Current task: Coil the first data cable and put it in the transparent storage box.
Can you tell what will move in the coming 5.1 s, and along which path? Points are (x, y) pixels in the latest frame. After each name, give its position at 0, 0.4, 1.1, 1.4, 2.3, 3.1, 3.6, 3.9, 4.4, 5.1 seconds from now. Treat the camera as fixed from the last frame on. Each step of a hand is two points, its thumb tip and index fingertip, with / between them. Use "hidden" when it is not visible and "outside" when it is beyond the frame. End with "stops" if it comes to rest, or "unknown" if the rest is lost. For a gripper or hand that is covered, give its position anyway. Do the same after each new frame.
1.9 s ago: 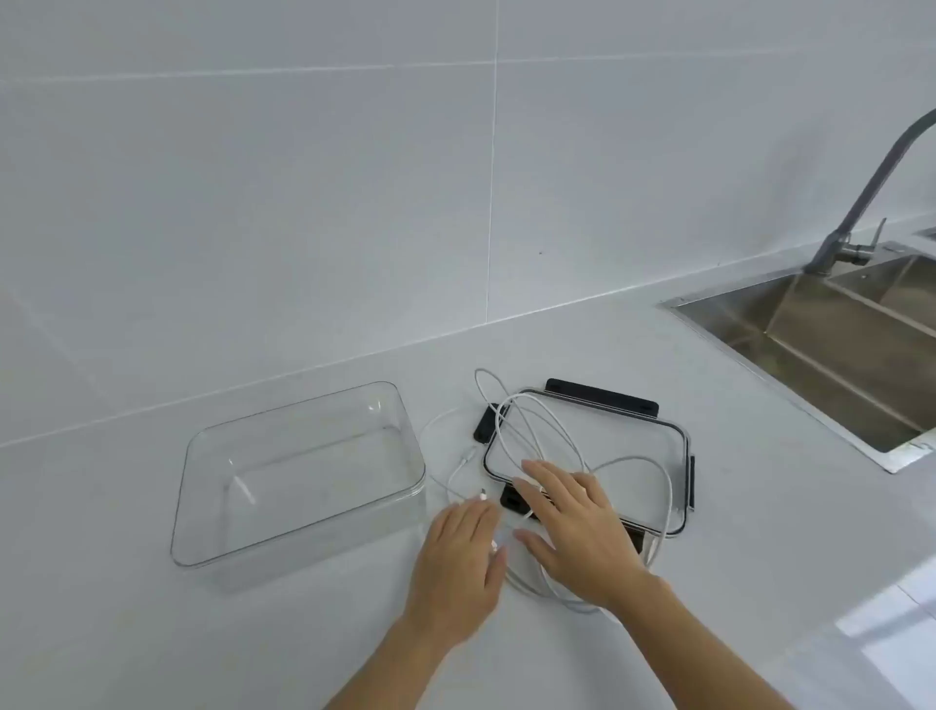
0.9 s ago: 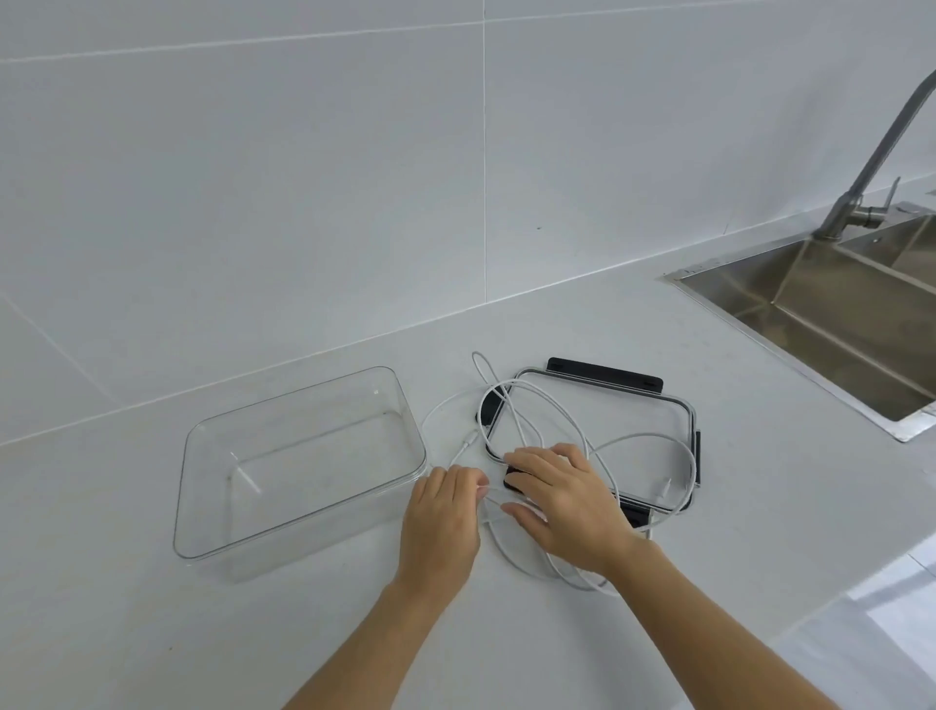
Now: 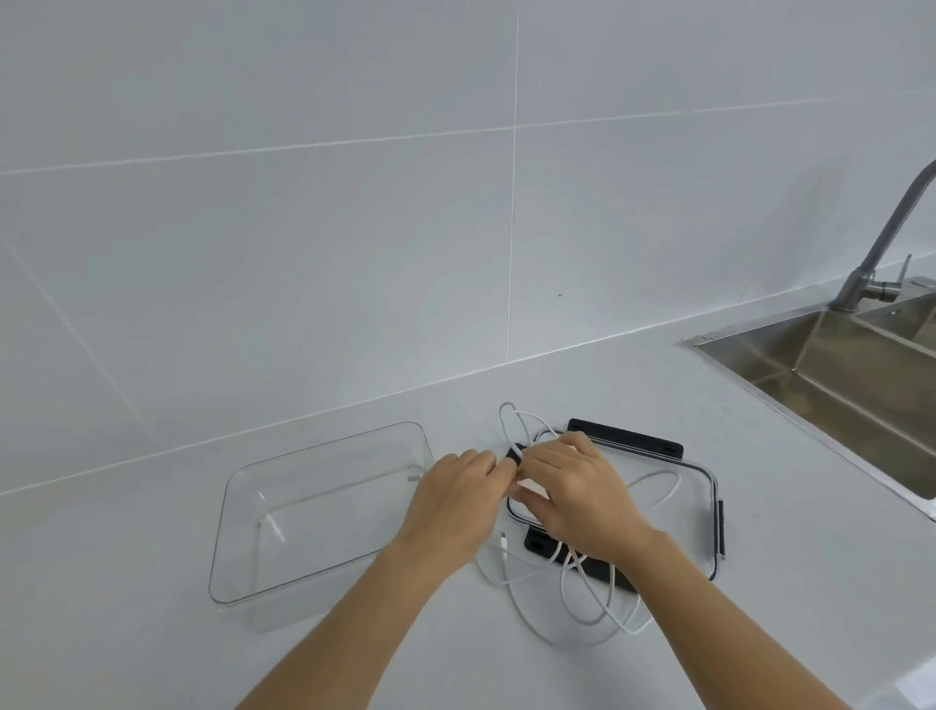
long white USB data cable: (563, 545) (564, 541) (488, 499) (420, 467) (321, 355) (0, 452) (18, 372) outside outside outside
left hand: (506, 488)/(494, 500) (441, 391)/(438, 407) (290, 276)/(313, 288) (257, 280)/(256, 302) (22, 269)/outside (147, 356)/(146, 384) (207, 396)/(202, 421) (187, 412)/(181, 428) (17, 401)/(70, 448) outside
right hand: (512, 480)/(523, 483) (506, 466)/(511, 432) (465, 429)/(460, 395) (428, 451)/(420, 445) (429, 373)/(439, 371) (245, 404)/(245, 417) (201, 344)/(209, 355) (223, 305)/(227, 315) (268, 296)/(285, 308) (366, 267)/(386, 285)

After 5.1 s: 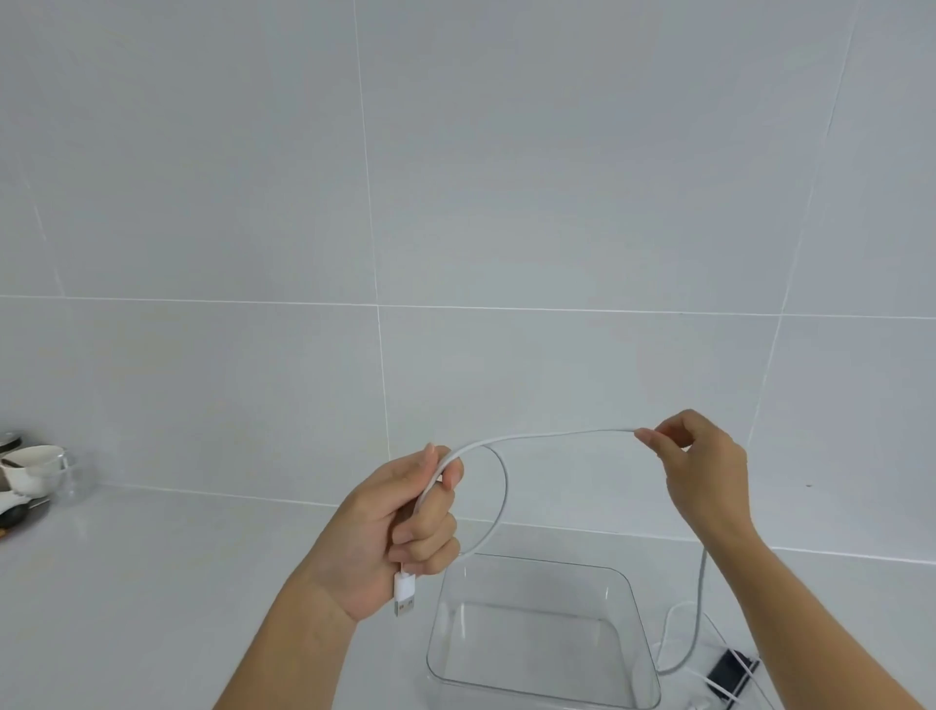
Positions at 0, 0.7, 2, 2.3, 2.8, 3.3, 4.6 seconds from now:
long white USB data cable: (497, 442) (426, 599) (481, 454) (487, 510) (487, 456) (468, 402) (387, 365)
left hand: (447, 453)/(451, 490) (422, 433)/(431, 467) (446, 466)/(431, 509) (466, 460)/(498, 546) (427, 415)/(414, 459) (399, 371)/(379, 412) (326, 334)/(315, 347)
right hand: (640, 423)/(653, 440) (528, 617)/(518, 630) (509, 458)/(491, 488) (510, 480)/(513, 514) (538, 483)/(535, 491) (619, 411)/(624, 430) (583, 528)/(593, 541)

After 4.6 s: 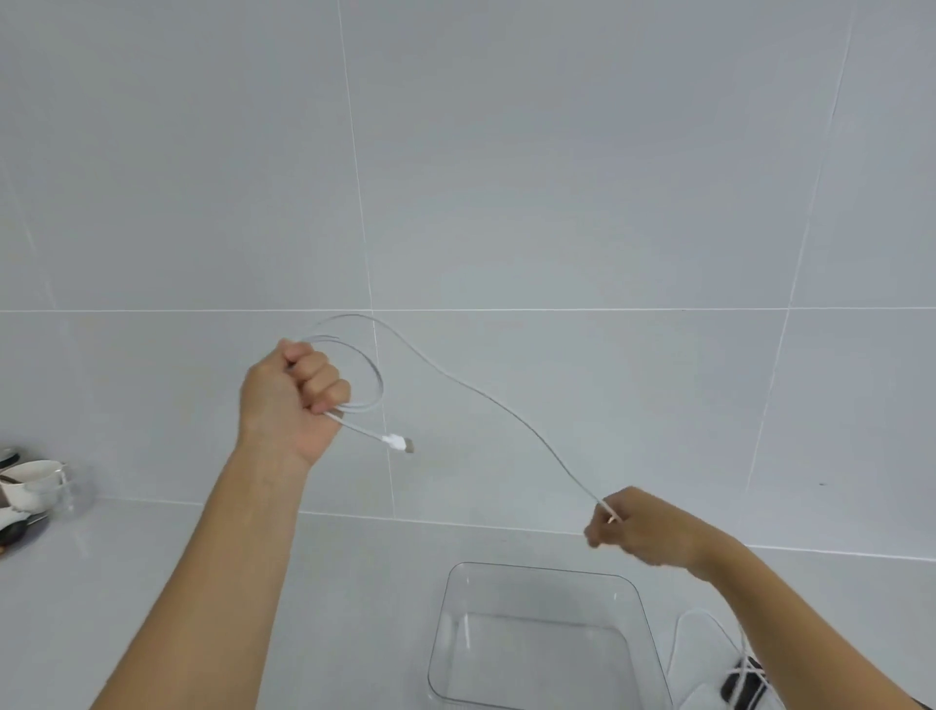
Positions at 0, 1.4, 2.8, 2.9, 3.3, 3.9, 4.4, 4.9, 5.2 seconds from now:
long white USB data cable: (377, 373) (470, 403) (473, 496) (484, 518) (470, 513) (465, 537) (394, 457) (382, 454) (405, 471)
left hand: (313, 343)/(299, 358) (400, 367)/(390, 411) (470, 453)/(467, 511) (474, 458)/(472, 519) (445, 465)/(420, 512) (447, 479)/(415, 525) (352, 421)/(375, 435) (322, 403)/(324, 436) (379, 425)/(389, 467)
right hand: (587, 538)/(598, 552) (566, 408)/(572, 424) (471, 475)/(468, 488) (463, 483)/(474, 472) (489, 466)/(489, 508) (499, 489)/(491, 482) (583, 458)/(592, 453) (528, 530)/(523, 535) (472, 525)/(470, 542)

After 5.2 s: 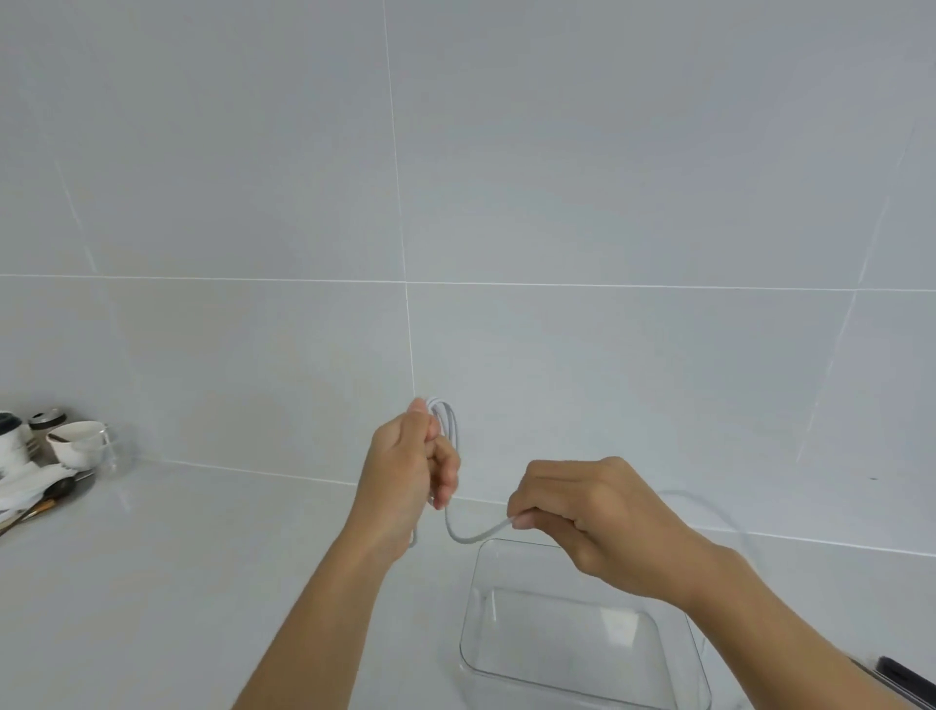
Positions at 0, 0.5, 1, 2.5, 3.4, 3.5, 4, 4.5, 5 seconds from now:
long white USB data cable: (449, 447) (509, 497) (514, 489) (435, 440) (536, 500) (539, 502) (534, 502) (437, 438) (406, 423)
left hand: (421, 398)/(432, 442) (511, 448)/(507, 507) (494, 433)/(469, 492) (417, 390)/(426, 435) (521, 435)/(516, 493) (519, 436)/(520, 501) (515, 447)/(494, 508) (382, 392)/(432, 408) (346, 365)/(361, 403)
right hand: (520, 505)/(517, 522) (517, 466)/(514, 482) (551, 407)/(572, 419) (548, 520)/(555, 542) (530, 442)/(527, 456) (525, 450)/(540, 454) (580, 379)/(603, 393) (638, 393)/(645, 401) (595, 515)/(594, 511)

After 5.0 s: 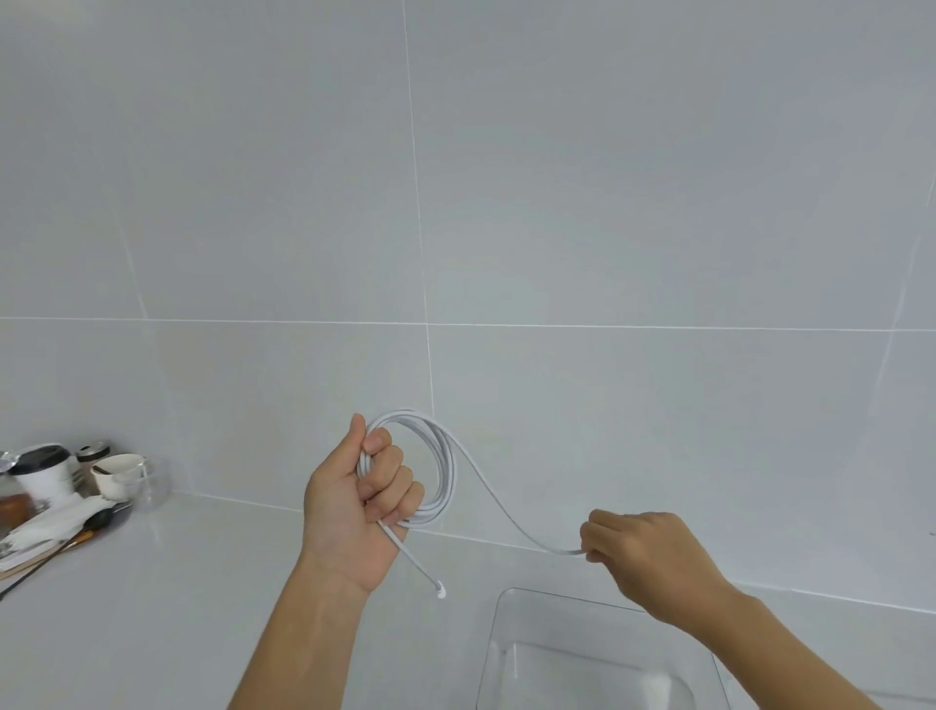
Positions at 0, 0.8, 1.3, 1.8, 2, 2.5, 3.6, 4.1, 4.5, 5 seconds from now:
long white USB data cable: (421, 468) (484, 508) (541, 555) (526, 554) (524, 550) (532, 542) (545, 557) (507, 521) (501, 514) (511, 529)
left hand: (363, 412)/(375, 452) (480, 465)/(486, 524) (527, 488)/(522, 560) (493, 469)/(471, 545) (495, 469)/(465, 541) (500, 474)/(475, 545) (523, 470)/(493, 524) (466, 454)/(446, 504) (466, 452)/(444, 500) (481, 466)/(461, 518)
right hand: (617, 568)/(615, 564) (531, 602)/(525, 615) (544, 500)/(540, 515) (539, 483)/(524, 500) (546, 469)/(520, 481) (528, 502)/(524, 486) (549, 493)/(547, 509) (586, 514)/(587, 531) (592, 505)/(591, 527) (523, 532)/(544, 540)

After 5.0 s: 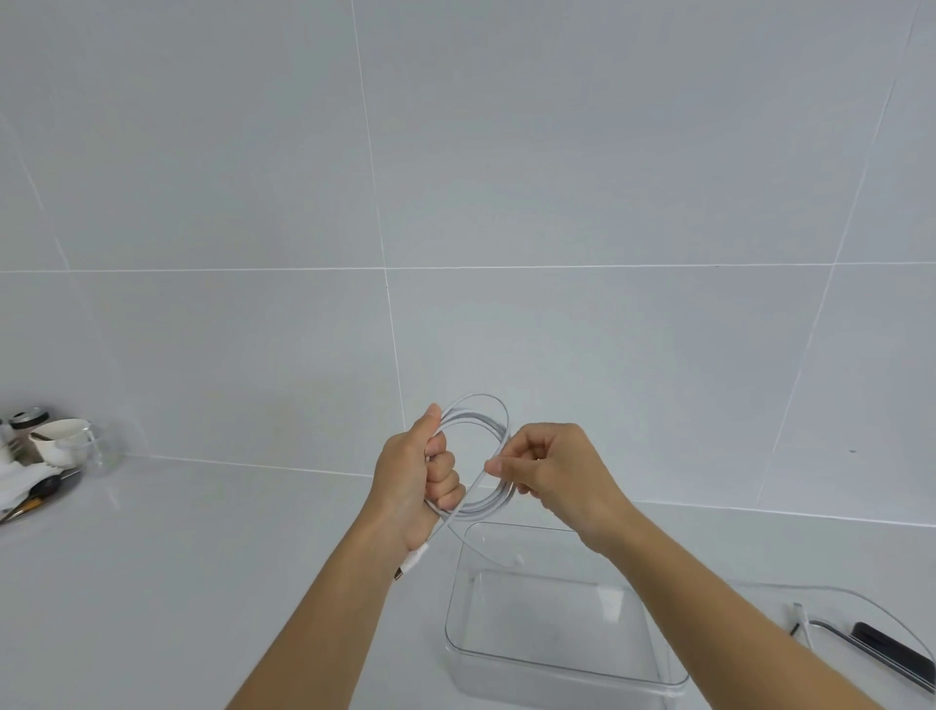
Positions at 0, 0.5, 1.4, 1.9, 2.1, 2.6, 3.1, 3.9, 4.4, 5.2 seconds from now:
long white USB data cable: (472, 463) (494, 468) (486, 469) (501, 483) (516, 491) (528, 497) (536, 493) (516, 494) (535, 489) (539, 501)
left hand: (442, 405)/(423, 454) (464, 407)/(445, 460) (454, 406)/(432, 453) (478, 420)/(453, 459) (501, 428)/(479, 467) (490, 447)/(510, 504) (499, 502)/(520, 509) (487, 503)/(475, 491) (538, 513)/(519, 480) (542, 540)/(530, 537)
right hand: (484, 465)/(504, 470) (502, 480)/(528, 470) (508, 454)/(536, 494) (529, 453)/(517, 480) (527, 435)/(510, 456) (538, 448)/(534, 470) (551, 441)/(546, 467) (536, 447)/(528, 473) (555, 438)/(546, 464) (553, 450)/(547, 475)

